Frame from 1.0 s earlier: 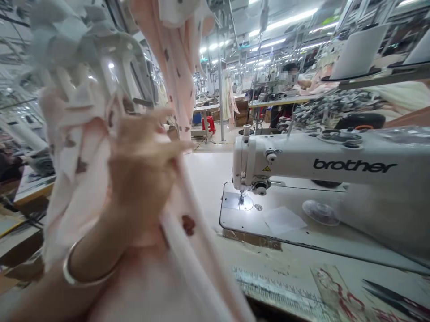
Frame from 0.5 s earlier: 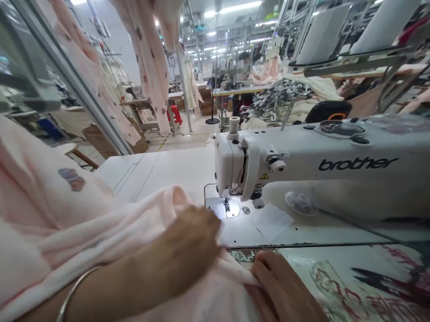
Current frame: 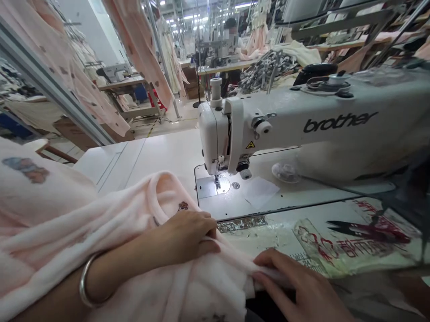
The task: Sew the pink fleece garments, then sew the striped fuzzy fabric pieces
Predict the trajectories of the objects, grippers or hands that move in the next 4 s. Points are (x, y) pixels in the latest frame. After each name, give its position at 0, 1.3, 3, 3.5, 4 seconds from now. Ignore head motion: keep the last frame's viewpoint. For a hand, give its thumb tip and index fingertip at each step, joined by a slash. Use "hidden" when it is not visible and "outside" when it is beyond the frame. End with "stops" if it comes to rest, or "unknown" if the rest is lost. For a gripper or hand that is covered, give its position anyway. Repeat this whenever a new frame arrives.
pink printed fleece garment: (114, 224) (120, 232) (126, 206) (122, 207) (117, 208)
left hand: (217, 246)/(211, 245) (240, 258)/(234, 256) (217, 185)/(215, 188) unknown

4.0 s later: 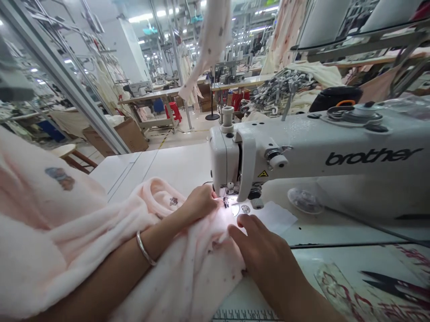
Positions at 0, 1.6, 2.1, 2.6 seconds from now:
pink printed fleece garment: (121, 224) (116, 221) outside outside
right hand: (254, 245)/(235, 247) (233, 245)/(218, 249) unknown

